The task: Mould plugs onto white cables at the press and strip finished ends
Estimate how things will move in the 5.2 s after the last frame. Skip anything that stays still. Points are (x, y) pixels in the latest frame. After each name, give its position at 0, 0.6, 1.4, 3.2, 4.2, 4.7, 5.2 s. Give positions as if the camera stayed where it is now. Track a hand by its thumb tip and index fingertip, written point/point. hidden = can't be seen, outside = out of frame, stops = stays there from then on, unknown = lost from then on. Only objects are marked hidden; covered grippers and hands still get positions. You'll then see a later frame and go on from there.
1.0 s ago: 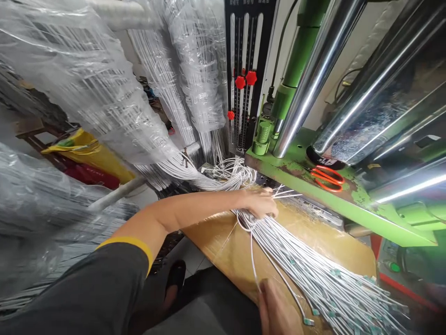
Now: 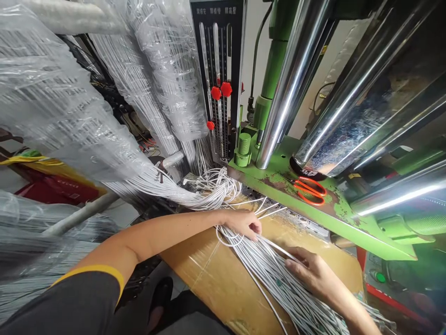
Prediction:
small bunch of white cables with green connectors: (265, 241) (262, 233) (248, 309) (209, 255) (210, 254) (210, 262) (211, 255)
left hand: (255, 242)/(257, 239) (260, 236)/(256, 239) (256, 326)/(252, 333) (270, 306)/(281, 315) (275, 296)/(286, 303) (283, 284)/(287, 284) (279, 280)/(291, 284)
right hand: (286, 259)/(283, 260) (274, 240)/(277, 257) (292, 330)/(279, 324) (295, 294)/(294, 273) (286, 292)/(291, 269) (290, 293)/(292, 272) (289, 294)/(292, 272)

